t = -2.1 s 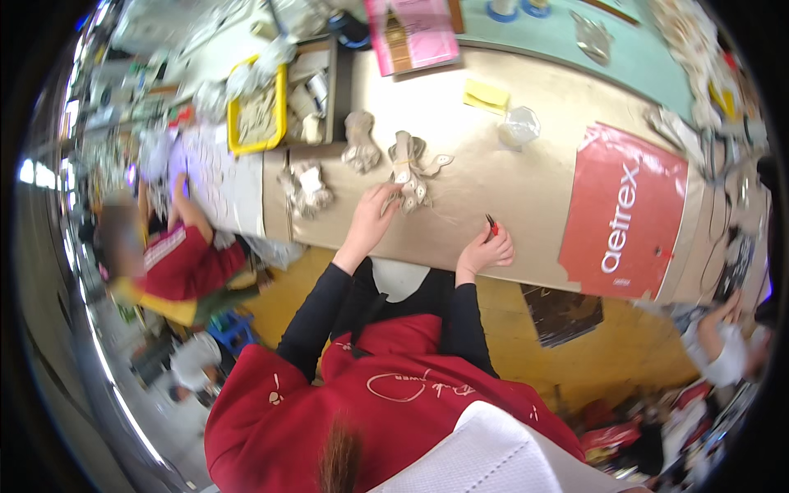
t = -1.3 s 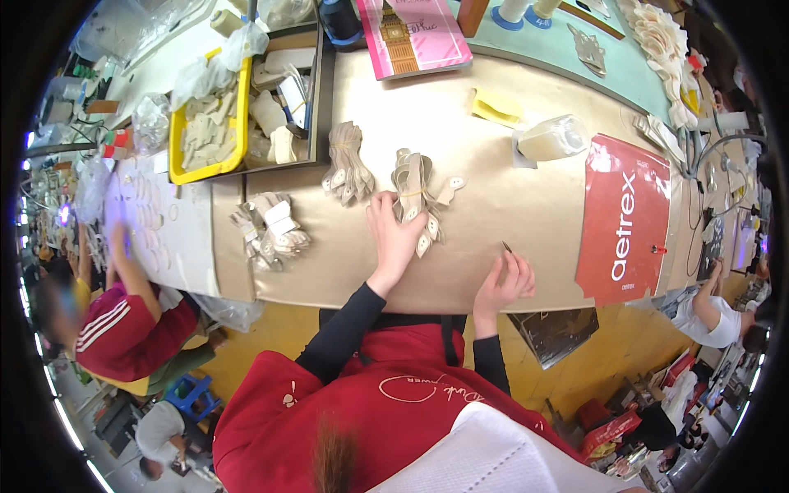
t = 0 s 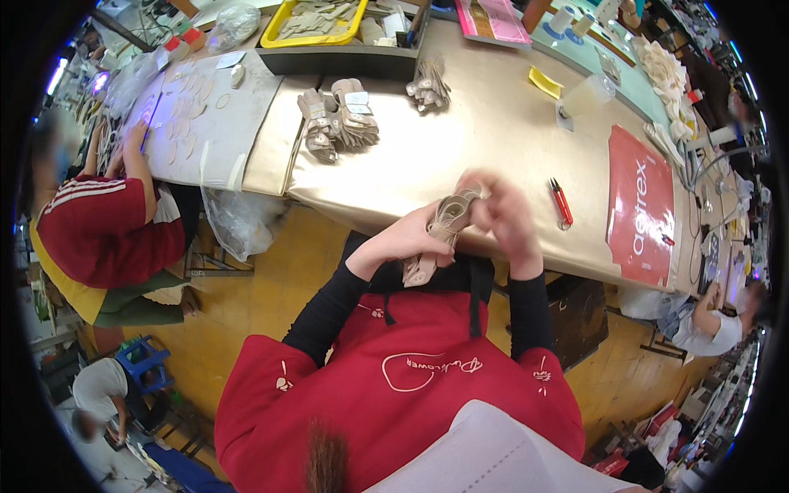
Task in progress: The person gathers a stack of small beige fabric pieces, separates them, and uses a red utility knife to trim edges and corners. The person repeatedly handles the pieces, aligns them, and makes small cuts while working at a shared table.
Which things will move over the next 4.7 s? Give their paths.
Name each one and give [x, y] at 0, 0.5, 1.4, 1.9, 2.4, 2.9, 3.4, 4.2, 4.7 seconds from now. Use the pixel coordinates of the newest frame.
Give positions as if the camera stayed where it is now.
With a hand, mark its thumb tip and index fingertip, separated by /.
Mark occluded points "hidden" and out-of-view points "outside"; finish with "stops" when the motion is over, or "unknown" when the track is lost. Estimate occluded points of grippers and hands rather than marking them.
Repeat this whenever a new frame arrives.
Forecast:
stack of beige fabric pieces: [444, 224] [455, 182] [465, 167] [471, 172] [464, 183] [482, 177] [484, 175] [475, 186] hidden
small gray square label: hidden hidden hidden [436, 160] [420, 150] [402, 139] stops
left hand: [449, 249]/[453, 211] [470, 212]/[448, 158] [465, 185]/[454, 146] [455, 173]/[454, 157] [403, 151]/[394, 129] [480, 202]/[458, 143] [463, 189]/[467, 164] [467, 199]/[477, 176] [481, 182]/[480, 152]
right hand: [503, 190]/[479, 179] [477, 190]/[469, 169] [467, 180]/[473, 166] [479, 173]/[484, 161] [482, 185]/[489, 164] [486, 196]/[499, 171] [487, 190]/[510, 156] [483, 201]/[486, 177] [465, 162]/[457, 132]

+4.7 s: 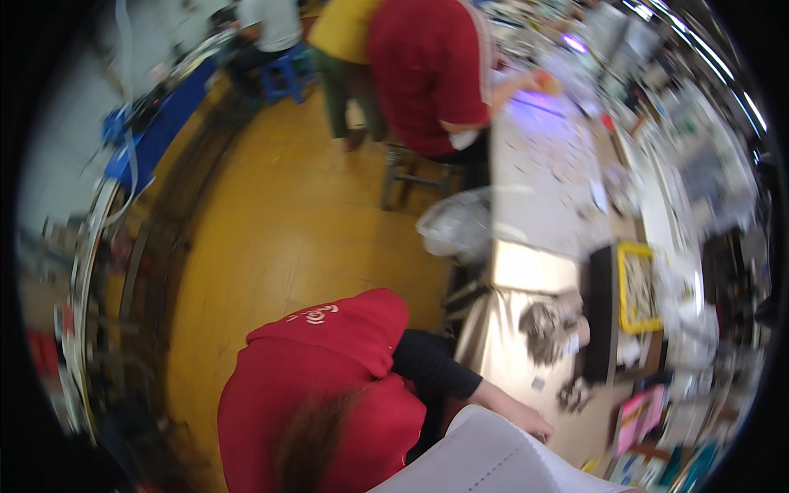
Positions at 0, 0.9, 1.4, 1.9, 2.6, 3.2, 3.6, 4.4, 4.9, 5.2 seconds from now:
stack of beige fabric pieces: hidden hidden [534, 432] [527, 449] [519, 448] [520, 445] [523, 440] [536, 406] stops
yellow rubber band: hidden hidden hidden [514, 486] [507, 486] [506, 482] [510, 475] [528, 469] [535, 453] [532, 459]
left hand: [519, 454]/[541, 446] [544, 438]/[577, 409] [529, 431]/[560, 403] [530, 441]/[553, 430] [524, 443]/[544, 441] [514, 454]/[539, 440] [520, 448]/[546, 426] [533, 416]/[560, 383] [529, 413]/[556, 388] [526, 415]/[558, 389]
right hand: [530, 435]/[553, 423] [557, 385]/[580, 370] [523, 444]/[560, 438] [514, 456]/[545, 454] [506, 458]/[518, 455] [509, 455]/[531, 450] [509, 450]/[541, 444] [535, 448]/[536, 448] [532, 434]/[552, 435] [520, 445]/[537, 438]

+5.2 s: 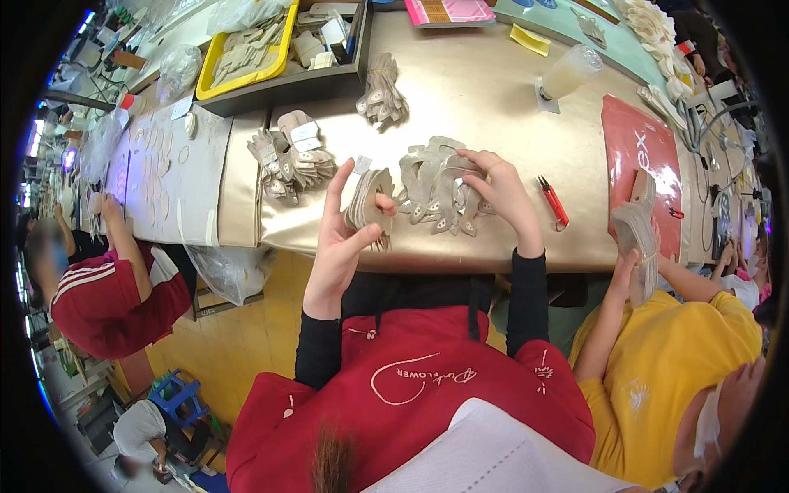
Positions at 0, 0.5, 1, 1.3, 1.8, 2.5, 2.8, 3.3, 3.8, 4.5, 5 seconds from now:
stack of beige fabric pieces: [367, 202] [423, 218] [413, 216] [389, 211] [353, 202] [399, 190] [404, 193] [405, 197] [406, 204] [365, 201] [340, 183]
yellow rubber band: [488, 163] [488, 201] [470, 218] [480, 195] [492, 167] [502, 204] [485, 200] [493, 193] [488, 201] [478, 175] [472, 160]
left hand: [376, 218]/[353, 160] [434, 233]/[417, 174] [415, 228]/[405, 173] [393, 223]/[374, 168] [333, 197]/[323, 162] [399, 191]/[396, 150] [393, 193]/[399, 156] [402, 201]/[402, 157] [404, 203]/[403, 164] [340, 203]/[337, 163] [310, 190]/[298, 149]
right hand: [465, 178]/[458, 153] [442, 227]/[423, 199] [431, 239]/[413, 183] [443, 191]/[444, 143] [448, 177]/[451, 164] [440, 236]/[438, 224] [424, 234]/[419, 217] [427, 211]/[421, 182] [427, 227]/[418, 206] [433, 170]/[445, 159] [431, 169]/[426, 146]

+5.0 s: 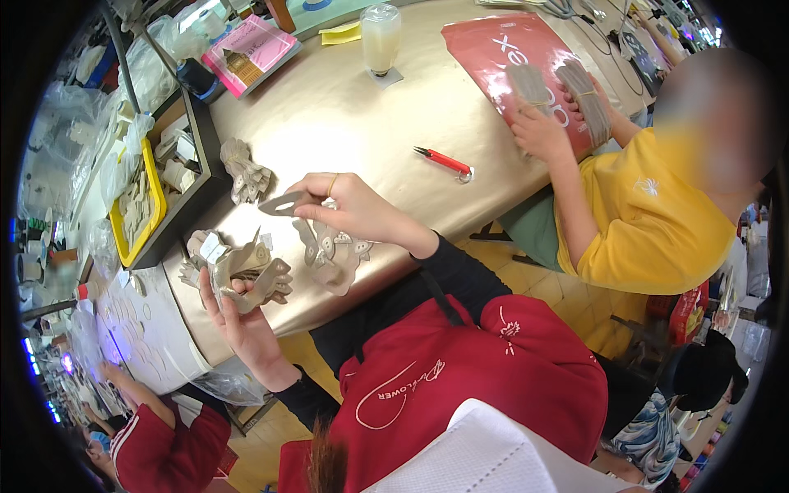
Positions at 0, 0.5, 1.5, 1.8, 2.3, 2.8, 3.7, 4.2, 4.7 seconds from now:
stack of beige fabric pieces: [247, 274] [293, 271] [287, 268] [246, 291] [237, 295] [239, 296] [258, 298] [286, 274] [283, 272]
yellow rubber band: [332, 185] [329, 224] [319, 230] [390, 160] [382, 175] [393, 185] [373, 186] [335, 216] [332, 210]
left hand: [225, 296]/[204, 267] [252, 280]/[264, 238] [285, 293]/[254, 242] [243, 326]/[210, 276] [222, 327]/[203, 284] [236, 320]/[211, 285] [274, 304]/[232, 271] [281, 289]/[261, 247] [284, 290]/[252, 250]
right hand: [302, 218]/[288, 202] [301, 268]/[284, 263] [290, 266]/[267, 249] [349, 186]/[340, 161] [360, 197]/[351, 188] [365, 206]/[356, 205] [350, 220]/[351, 211] [318, 269]/[307, 266] [305, 243]/[291, 227]

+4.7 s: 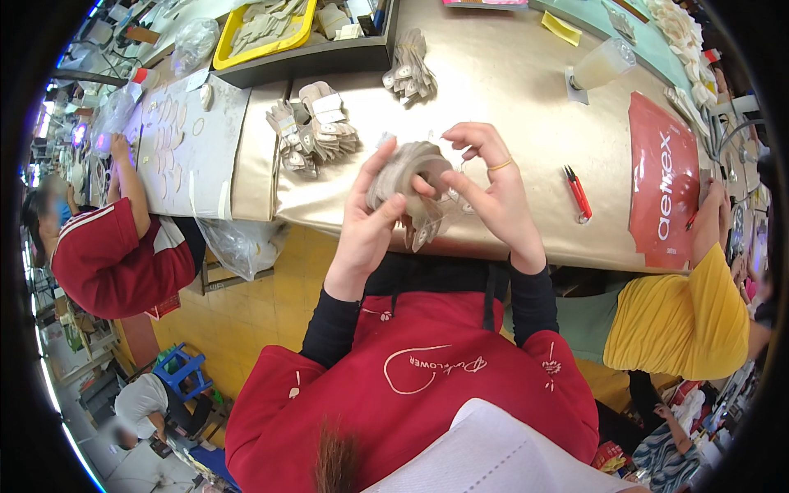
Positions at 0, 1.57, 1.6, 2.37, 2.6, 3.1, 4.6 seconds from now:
stack of beige fabric pieces: [411, 182] [382, 196] [378, 189] [455, 208] [456, 209] [453, 201] [450, 207]
yellow rubber band: [499, 165] [483, 157] [480, 154] [513, 195] [511, 203] [498, 192] [502, 196]
left hand: [404, 200]/[389, 140] [385, 215]/[367, 148] [382, 210]/[360, 146] [466, 245]/[445, 160] [450, 221]/[419, 150] [451, 216]/[419, 147] [449, 232]/[440, 176]
right hand: [450, 173]/[449, 149] [449, 157]/[453, 143] [447, 161]/[449, 149] [468, 216]/[458, 185] [474, 224]/[448, 173] [461, 201]/[448, 154] [456, 227]/[453, 192]

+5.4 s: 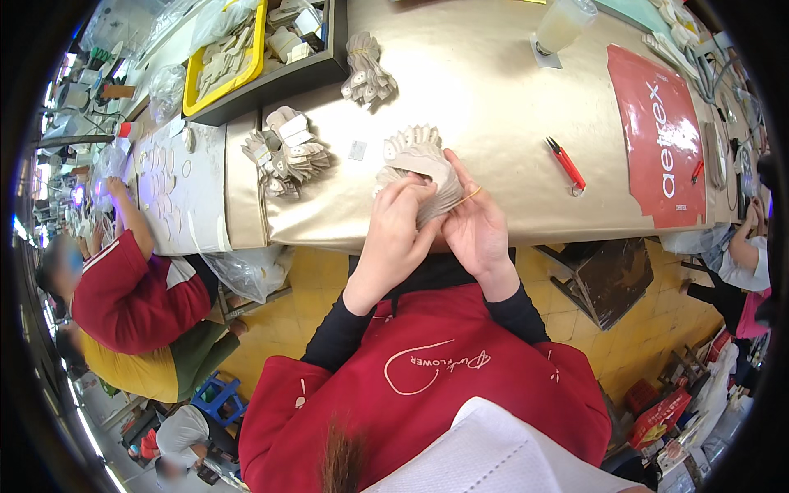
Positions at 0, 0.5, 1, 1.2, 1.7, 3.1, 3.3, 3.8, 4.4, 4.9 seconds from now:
stack of beige fabric pieces: [422, 175] [442, 204] [437, 245] [428, 260] [389, 177] [397, 185] [363, 158] [414, 173] [414, 174] [377, 209]
yellow rubber band: [469, 197] [478, 201] [487, 191] [477, 195] [421, 232] [414, 236] [368, 175] [406, 207] [428, 206] [365, 208]
left hand: [434, 216]/[426, 186] [446, 240]/[441, 210] [435, 275]/[441, 249] [430, 273]/[441, 247] [388, 184]/[389, 157] [396, 209]/[383, 164] [365, 183]/[346, 147] [414, 234]/[414, 189] [405, 209]/[422, 201] [355, 214]/[373, 190]
right hand: [466, 184]/[445, 154] [490, 164]/[445, 139] [479, 217]/[407, 140] [453, 252]/[398, 173] [422, 318]/[408, 292] [443, 310]/[412, 286] [522, 247]/[459, 181] [485, 159]/[426, 152] [421, 232]/[405, 205] [408, 150]/[403, 135]

